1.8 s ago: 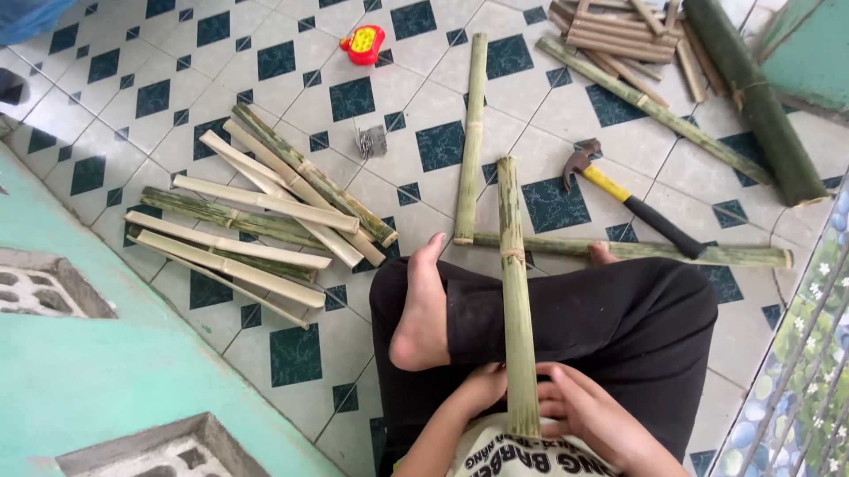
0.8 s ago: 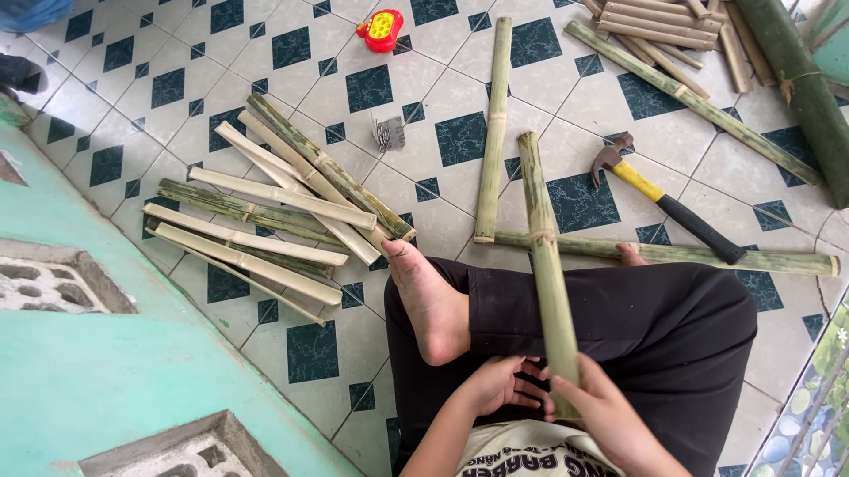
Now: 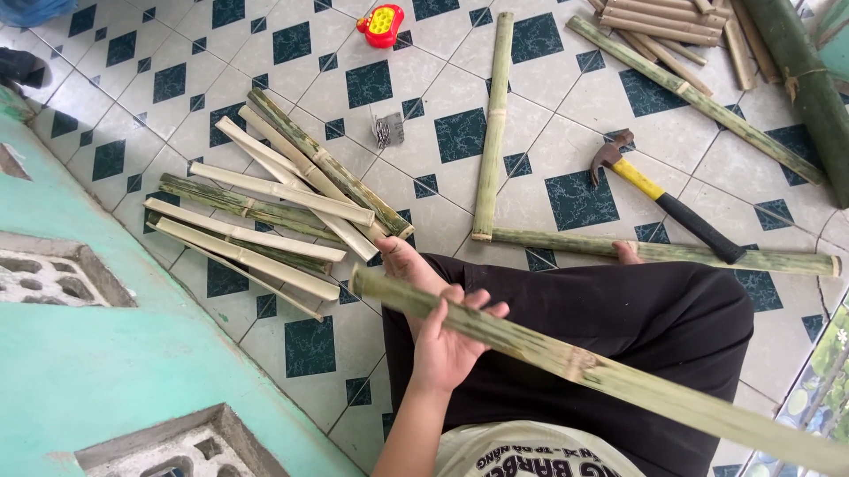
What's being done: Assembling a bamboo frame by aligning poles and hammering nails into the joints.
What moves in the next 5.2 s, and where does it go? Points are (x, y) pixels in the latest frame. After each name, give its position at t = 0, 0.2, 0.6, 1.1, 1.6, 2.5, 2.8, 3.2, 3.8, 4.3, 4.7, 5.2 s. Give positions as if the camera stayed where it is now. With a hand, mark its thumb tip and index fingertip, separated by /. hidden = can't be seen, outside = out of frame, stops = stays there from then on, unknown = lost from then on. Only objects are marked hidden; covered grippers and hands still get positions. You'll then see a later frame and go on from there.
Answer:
green bamboo slat with dark streaks: (584, 367) (622, 379) (656, 344) (608, 236) (548, 143) (542, 102) (540, 112) (535, 108) (525, 99) stops
left hand: (442, 298)/(460, 289) (472, 341)/(502, 346) (560, 384)/(571, 371) (522, 333)/(541, 310) (536, 203)/(545, 206) (541, 159)/(534, 160) (536, 215)/(535, 204) (538, 215)/(533, 224) stops

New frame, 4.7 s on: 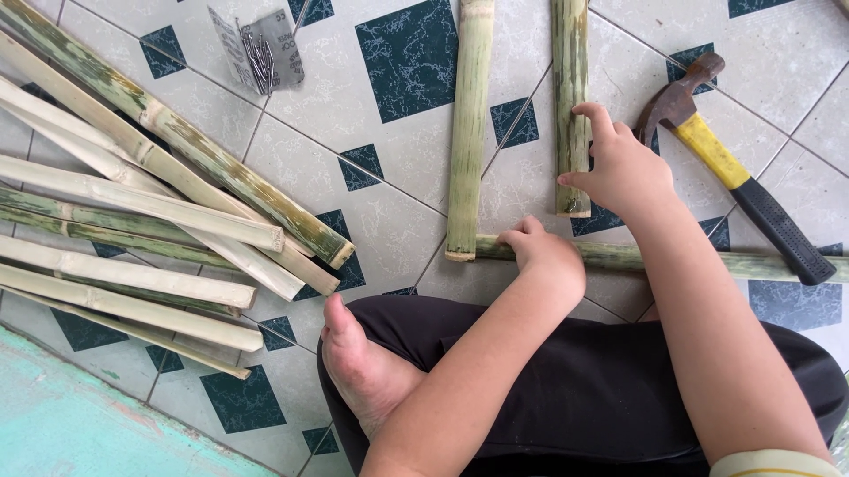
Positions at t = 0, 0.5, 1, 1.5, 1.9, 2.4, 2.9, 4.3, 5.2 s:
left hand: (557, 266)/(547, 275) (557, 267)/(546, 276) (560, 266)/(549, 273) (561, 265)/(548, 271) (560, 268)/(547, 273) (559, 275)/(548, 280) (559, 276)/(550, 281) (545, 325)/(542, 325) (383, 316)/(373, 310)
right hand: (565, 180)/(579, 111) (567, 180)/(580, 110) (566, 180)/(578, 110) (566, 180)/(580, 111) (560, 179)/(578, 112) (554, 176)/(574, 112) (557, 176)/(576, 113) (460, 244)/(462, 240) (321, 133)/(321, 125)

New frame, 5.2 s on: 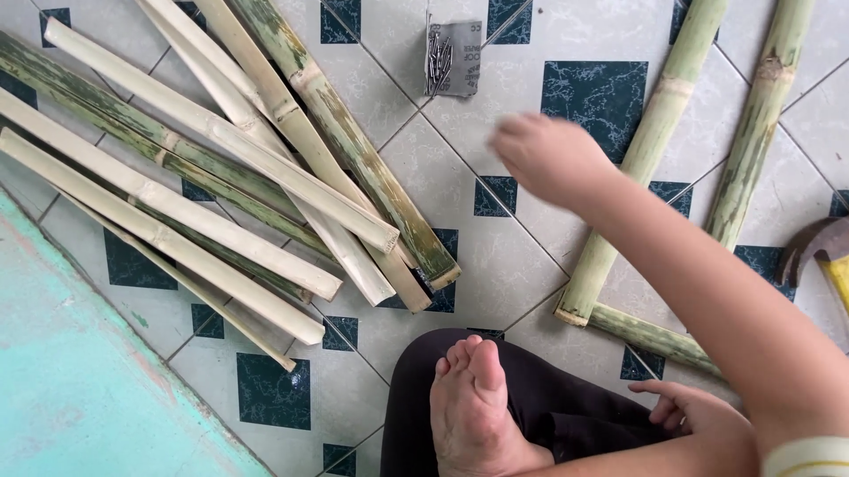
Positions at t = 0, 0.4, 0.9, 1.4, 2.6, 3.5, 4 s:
small steel nail: hidden hidden hidden hidden (804, 322) (848, 312) (781, 292)
left hand: (493, 361)/(474, 348) (489, 349)/(469, 353) (498, 364)/(462, 344) (492, 352)/(473, 353) (745, 354)/(780, 304) (836, 316)/outside (792, 298)/(792, 296)
right hand: (495, 158)/(489, 148) (469, 84)/(451, 77) (484, 82)/(456, 77) (471, 112)/(479, 98) (822, 340)/(809, 321) (846, 313)/(844, 309) outside

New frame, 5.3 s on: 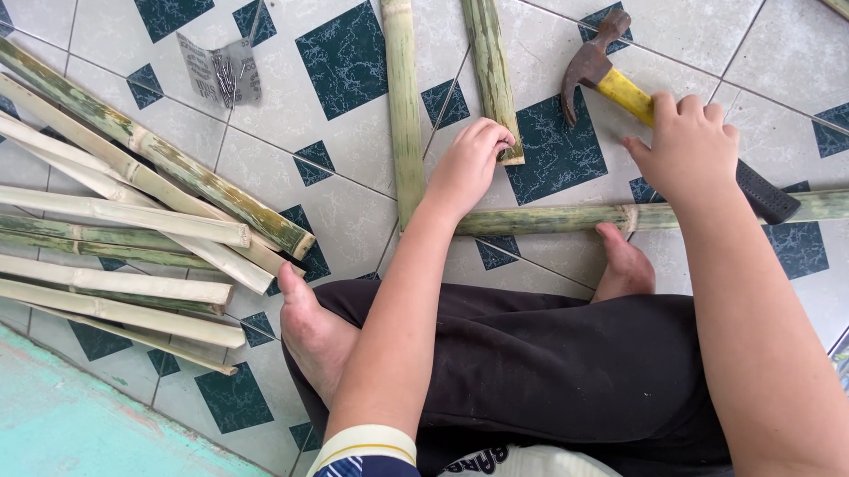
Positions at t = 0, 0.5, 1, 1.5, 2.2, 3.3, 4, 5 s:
green bamboo slat with dark streaks: (490, 69) (490, 69) (490, 69) (490, 69) (490, 69) (490, 69) (490, 69) (511, 31)
claw hammer with yellow and black handle: (683, 130) (678, 129) (672, 202) (651, 207) (638, 208) (641, 212) (661, 187) (670, 162)
left hand: (501, 143)/(510, 145) (504, 143)/(511, 147) (502, 147)/(510, 151) (502, 148)/(511, 148) (499, 152)/(508, 144) (500, 152)/(506, 146) (506, 148)/(514, 149) (551, 102)/(553, 88)
right hand: (623, 139)/(660, 107) (631, 109)/(660, 111) (606, 172)/(637, 184) (592, 186)/(626, 198) (572, 194)/(610, 201) (571, 197)/(607, 203) (602, 166)/(632, 180) (625, 127)/(654, 147)

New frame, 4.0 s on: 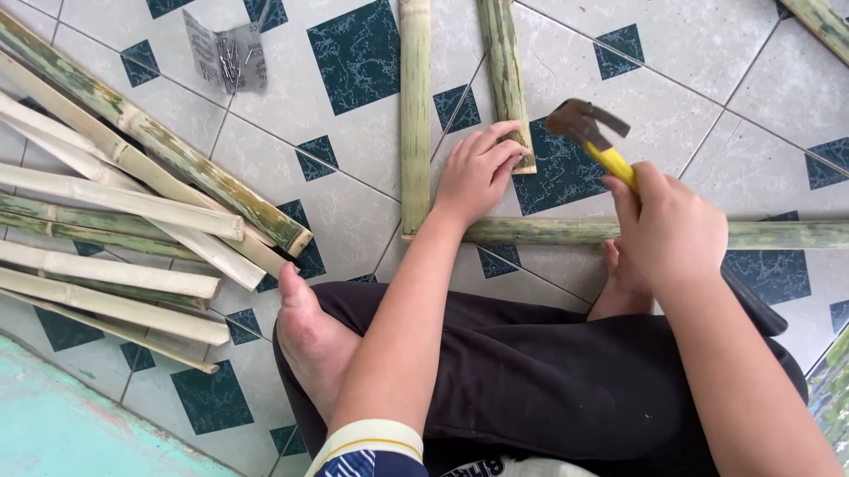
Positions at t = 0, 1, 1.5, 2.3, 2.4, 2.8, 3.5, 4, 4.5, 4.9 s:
green bamboo slat with dark streaks: (504, 73) (529, 35) (527, 35) (522, 30) (522, 39) (520, 29) (522, 24) (523, 19) (523, 22) (528, 35)
claw hammer with yellow and black handle: (653, 205) (669, 167) (646, 183) (641, 179) (638, 176) (637, 177) (647, 168) (648, 161) (650, 161) (644, 167)
small steel nail: (521, 152) hidden hidden hidden hidden hidden hidden hidden hidden (548, 117)
left hand: (517, 156)/(524, 158) (564, 114)/(565, 100) (554, 111)/(562, 85) (551, 107)/(557, 98) (552, 111)/(553, 109) (554, 108)/(558, 97) (556, 105)/(562, 82) (554, 102)/(558, 87) (567, 128)/(557, 94) (569, 133)/(545, 60)
right hand: (611, 181)/(638, 196) (636, 145)/(661, 166) (615, 168)/(641, 177) (612, 170)/(641, 182) (609, 166)/(640, 179) (605, 171)/(636, 182) (617, 163)/(649, 179) (617, 156)/(651, 172) (620, 155)/(653, 175) (614, 159)/(647, 179)

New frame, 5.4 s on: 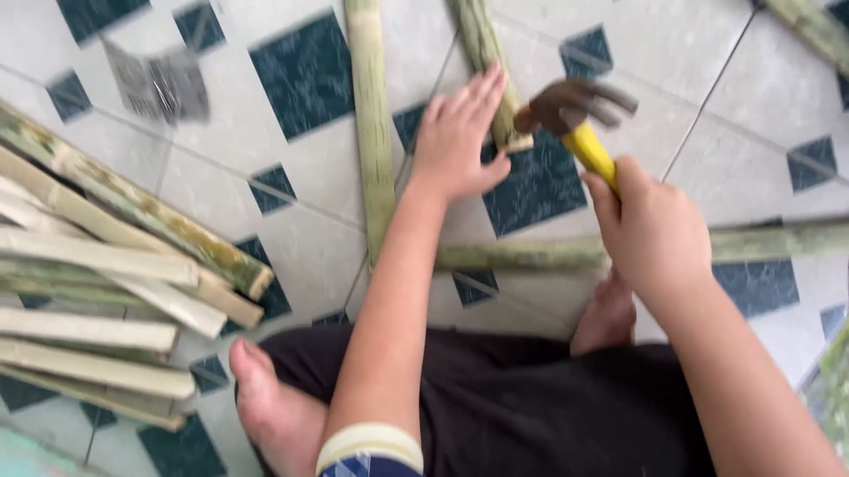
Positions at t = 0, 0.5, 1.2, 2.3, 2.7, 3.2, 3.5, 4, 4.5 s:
green bamboo slat with dark streaks: (484, 56) (492, 66) (483, 71) (485, 58) (478, 33) (485, 68) (481, 46) (508, 15) outside
claw hammer with yellow and black handle: (617, 186) (610, 187) (609, 185) (617, 186) (602, 183) (635, 175) (661, 152) (677, 179) (663, 173)
small steel nail: (512, 134) (512, 134) (512, 134) (512, 134) (512, 134) (512, 134) (512, 134) (543, 84) outside
left hand: (509, 152)/(506, 77) (474, 119)/(504, 74) (451, 140)/(502, 88) (454, 133)/(503, 78) (464, 127)/(502, 72) (463, 118)/(497, 84) (529, 152)/(521, 87) (552, 112)/(538, 69) outside
right hand: (589, 181)/(627, 201) (581, 180)/(616, 201) (582, 182)/(614, 205) (587, 184)/(617, 177) (581, 186)/(609, 200) (615, 173)/(646, 200) (644, 144)/(665, 175) (625, 156)/(649, 159) (623, 157)/(642, 162)

